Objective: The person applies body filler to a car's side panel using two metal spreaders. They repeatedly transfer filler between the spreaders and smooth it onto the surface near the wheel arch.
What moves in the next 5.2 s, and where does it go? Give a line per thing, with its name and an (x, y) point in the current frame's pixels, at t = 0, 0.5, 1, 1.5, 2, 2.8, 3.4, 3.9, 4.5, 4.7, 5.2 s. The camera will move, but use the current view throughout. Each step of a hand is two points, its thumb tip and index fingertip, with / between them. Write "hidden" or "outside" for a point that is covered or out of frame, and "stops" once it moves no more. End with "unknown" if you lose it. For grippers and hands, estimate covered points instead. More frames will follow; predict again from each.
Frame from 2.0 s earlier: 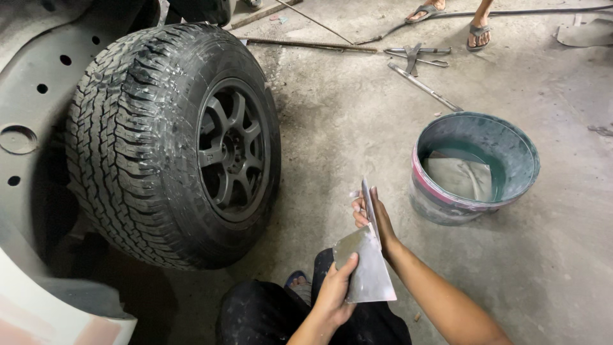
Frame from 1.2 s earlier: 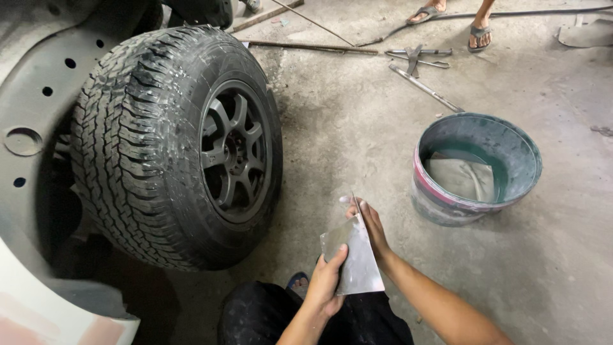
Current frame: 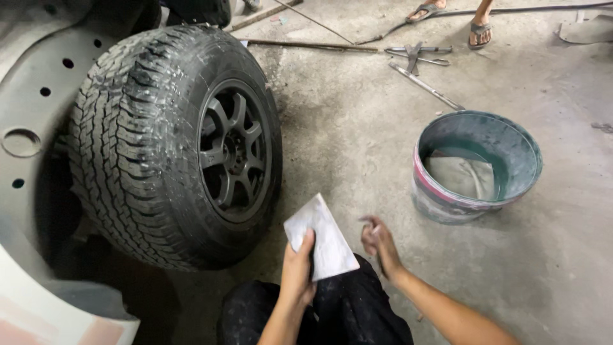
smaller metal spreader: (321, 239) (359, 268) (358, 269) (366, 273) (369, 276) (363, 272) (362, 272) (362, 274) (347, 261) (343, 259) (340, 260)
wider filler-stained metal spreader: (378, 251) (381, 229) (377, 229) (377, 227) (376, 226) (379, 228) (373, 227) (378, 222) (355, 229) (354, 233) (370, 268)
left hand: (312, 231)/(321, 228) (347, 258)/(356, 254) (345, 258)/(354, 256) (353, 261)/(361, 259) (356, 264)/(365, 262) (350, 262)/(359, 258) (349, 261)/(359, 257) (349, 264)/(358, 260) (336, 251)/(342, 245) (333, 249)/(342, 245) (329, 249)/(339, 248)
right hand: (376, 225)/(359, 222) (388, 206)/(361, 209) (377, 208)/(354, 212) (367, 215)/(351, 212) (367, 216)/(349, 209) (366, 214)/(347, 208) (360, 220)/(344, 209) (362, 207)/(350, 202) (356, 221)/(336, 216) (357, 226)/(337, 223) (365, 246)/(350, 232)

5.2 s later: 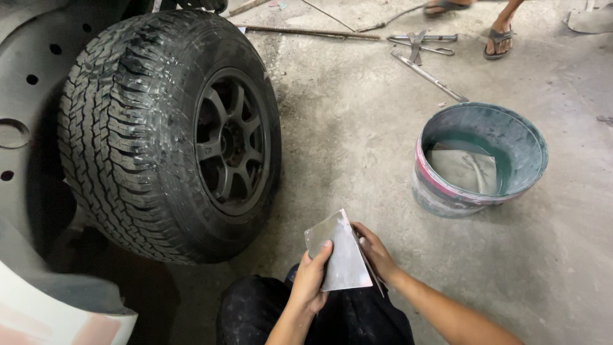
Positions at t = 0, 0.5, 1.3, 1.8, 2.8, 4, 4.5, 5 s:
smaller metal spreader: (338, 253) (365, 266) (343, 255) (310, 236) (280, 195) (335, 245) (332, 239) (342, 256)
wider filler-stained metal spreader: (368, 261) (370, 220) (358, 244) (350, 260) (324, 230) (343, 213) (362, 234) (355, 218)
left hand: (327, 243)/(336, 241) (354, 254)/(358, 246) (329, 245)/(335, 241) (295, 230)/(304, 226) (276, 202)/(284, 200) (330, 231)/(338, 229) (322, 227)/(328, 224) (337, 248)/(344, 248)
right hand: (362, 239)/(347, 225) (373, 214)/(347, 211) (362, 233)/(344, 228) (346, 240)/(343, 228) (336, 240)/(318, 223) (338, 201)/(334, 194) (375, 238)/(354, 235) (369, 221)/(364, 209)

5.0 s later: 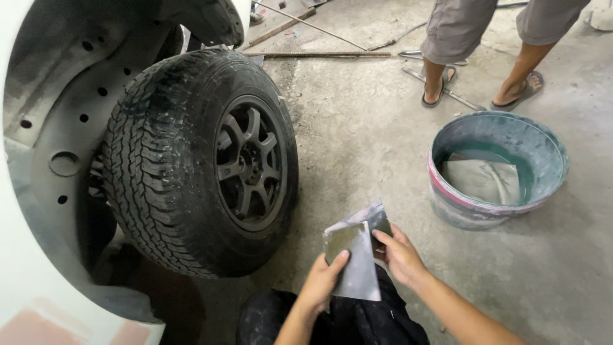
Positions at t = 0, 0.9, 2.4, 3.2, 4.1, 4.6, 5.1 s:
smaller metal spreader: (351, 262) (287, 226) outside hidden hidden outside outside
wider filler-stained metal spreader: (366, 226) (290, 190) outside hidden outside outside hidden
left hand: (346, 253)/(354, 254) (284, 226)/(290, 226) outside unknown
right hand: (379, 229)/(375, 218) (376, 229)/(380, 232) (181, 59)/(226, 98) outside outside unknown

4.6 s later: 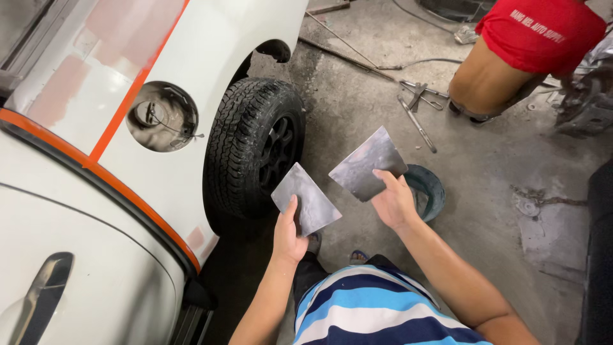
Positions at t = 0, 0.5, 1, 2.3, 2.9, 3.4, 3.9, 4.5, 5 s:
smaller metal spreader: (306, 199) (302, 189) (317, 179) (321, 177) (326, 179) (333, 194) (329, 214) (305, 195) (300, 199)
wider filler-stained metal spreader: (369, 164) (359, 180) (322, 213) (326, 218) (331, 208) (337, 167) (362, 153) (366, 208) (361, 169)
left hand: (291, 197)/(302, 192) (288, 187)/(299, 182) (317, 169)/(324, 154) (307, 161)/(326, 149) (312, 166)/(332, 155) (325, 164)/(343, 174) (324, 197)/(328, 187) (287, 188)/(294, 181) (281, 201)/(294, 193)
right hand: (378, 172)/(378, 157) (362, 193)/(356, 167) (332, 226)/(306, 205) (336, 233)/(312, 206) (336, 216)/(318, 194) (343, 189)/(331, 164) (363, 154)/(367, 125) (356, 208)/(355, 182) (371, 175)/(360, 158)

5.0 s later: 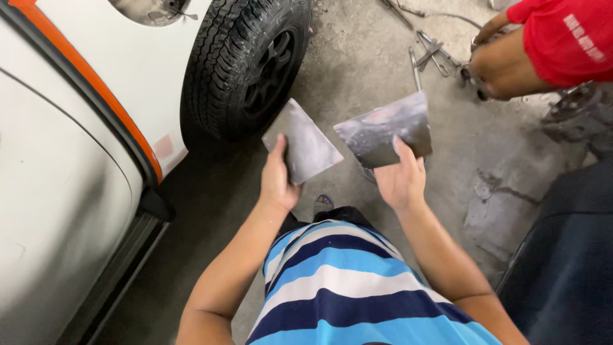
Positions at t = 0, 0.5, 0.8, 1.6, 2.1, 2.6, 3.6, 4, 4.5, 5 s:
smaller metal spreader: (302, 142) (327, 148) (330, 149) (329, 129) (340, 142) (322, 139) (304, 107) (291, 98) (298, 131) (294, 155)
wider filler-stained metal spreader: (386, 132) (408, 139) (402, 134) (403, 156) (385, 153) (399, 133) (398, 145) (390, 147) (389, 169) (390, 166)
left hand: (281, 137)/(296, 133) (306, 141)/(326, 139) (310, 142)/(331, 140) (311, 128)/(321, 120) (332, 134)/(343, 124) (303, 140)/(319, 135) (286, 112)/(298, 106) (272, 98)/(286, 91) (292, 121)/(300, 115) (289, 140)/(304, 126)
right hand: (395, 143)/(389, 120) (399, 156)/(398, 121) (408, 147)/(398, 117) (390, 170)/(405, 134) (381, 158)/(373, 132) (387, 152)/(390, 118) (387, 162)/(403, 124) (384, 163)/(396, 126) (401, 166)/(383, 138) (401, 156)/(377, 132)

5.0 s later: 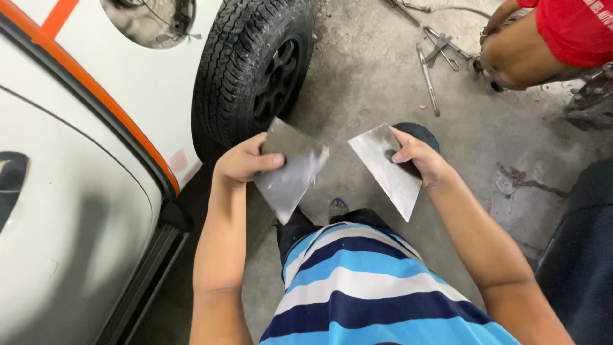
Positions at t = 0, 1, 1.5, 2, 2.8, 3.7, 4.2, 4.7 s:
smaller metal spreader: (290, 169) (302, 139) (285, 132) (299, 135) (303, 172) (323, 184) (319, 232) (266, 201)
wider filler-stained metal spreader: (388, 171) (354, 160) (346, 138) (337, 166) (362, 178) (337, 138) (363, 206) (299, 159)
left hand: (283, 156)/(298, 140) (287, 135)/(291, 129) (269, 134)/(276, 124) (295, 142)/(304, 152) (293, 163)/(301, 159) (319, 179)/(326, 172) (322, 227)/(329, 217) (264, 188)/(277, 174)
right hand: (397, 160)/(372, 139) (362, 172)/(353, 152) (357, 158)/(347, 141) (359, 182)/(333, 159) (345, 166)/(349, 147) (371, 136)/(369, 128) (326, 182)/(331, 181) (370, 178)/(378, 188)

